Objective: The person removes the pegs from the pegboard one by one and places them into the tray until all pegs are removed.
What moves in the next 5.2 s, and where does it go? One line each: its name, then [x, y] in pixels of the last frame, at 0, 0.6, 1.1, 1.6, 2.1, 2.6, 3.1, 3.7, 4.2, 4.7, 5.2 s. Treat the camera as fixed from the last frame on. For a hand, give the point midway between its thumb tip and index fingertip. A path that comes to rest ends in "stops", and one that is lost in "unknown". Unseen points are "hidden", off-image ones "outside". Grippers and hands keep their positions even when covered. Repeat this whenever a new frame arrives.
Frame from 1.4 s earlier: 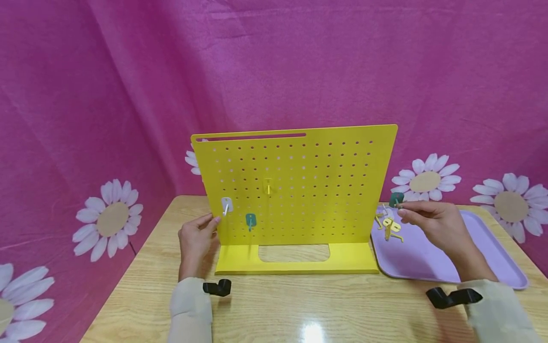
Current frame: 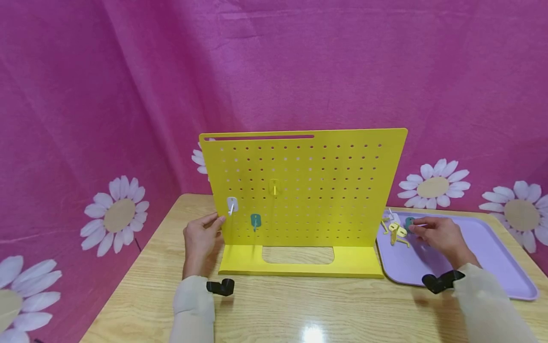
yellow peg hook: [275, 188] [275, 188] [275, 188] [275, 188] [275, 188] [275, 188] [275, 188] [274, 188] [288, 186] [325, 191] [361, 199]
right hand: [406, 224] [403, 214] [390, 211] [368, 204] [329, 200] [298, 198] [278, 197] [276, 196] [290, 198] [328, 202] [364, 209]

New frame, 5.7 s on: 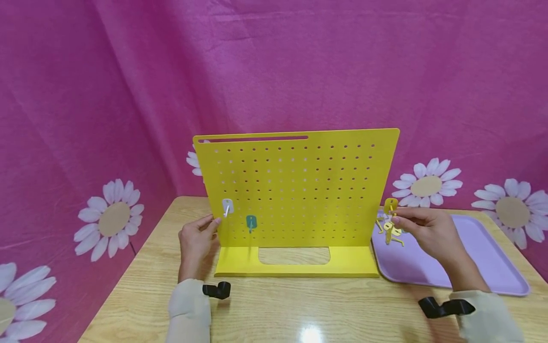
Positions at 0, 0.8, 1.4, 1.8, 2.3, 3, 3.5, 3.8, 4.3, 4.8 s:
yellow peg hook: [390, 207] [404, 223] [406, 232] stops
right hand: [391, 215] [404, 226] [405, 235] [405, 229] [395, 216] [354, 214] [314, 222] [297, 225] [273, 229] [258, 230]

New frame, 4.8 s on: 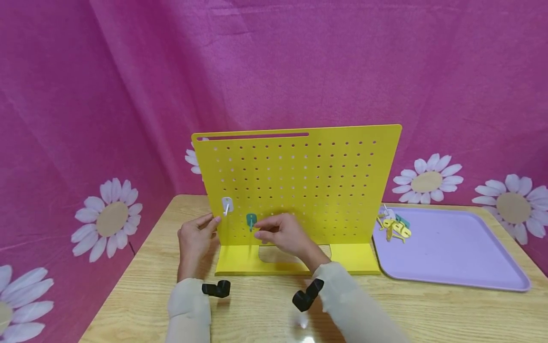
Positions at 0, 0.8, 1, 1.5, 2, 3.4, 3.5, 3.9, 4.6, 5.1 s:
green peg hook: [252, 220] [252, 219] [251, 219] [262, 219] [289, 219] [377, 213] [382, 213] [393, 214] [398, 215] [396, 222]
right hand: [258, 229] [254, 229] [254, 229] [266, 229] [294, 229] [380, 223] [384, 223] [396, 220] [399, 219] [395, 213]

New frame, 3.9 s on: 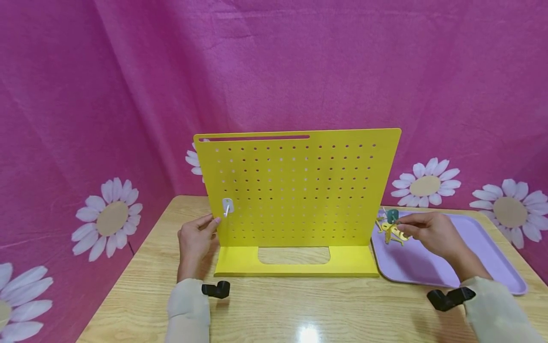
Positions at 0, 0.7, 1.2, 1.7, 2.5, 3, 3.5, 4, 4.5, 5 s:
right hand: [394, 223] [397, 221] [394, 216] [385, 217] [342, 214] [300, 215] [268, 218] [243, 218] [229, 215] [228, 216]

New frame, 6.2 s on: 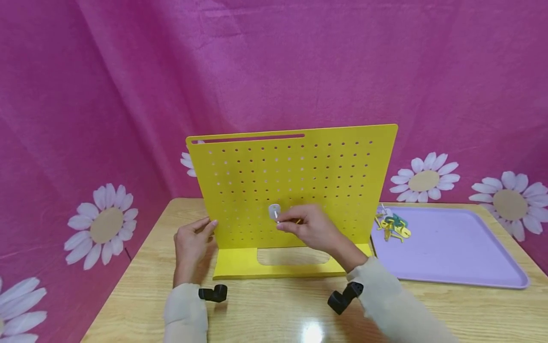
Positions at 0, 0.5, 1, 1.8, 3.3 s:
white peg hook: [275, 212] [321, 211] [362, 209] [383, 212] [378, 226]
right hand: [280, 224] [326, 223] [366, 220] [387, 218] [383, 222]

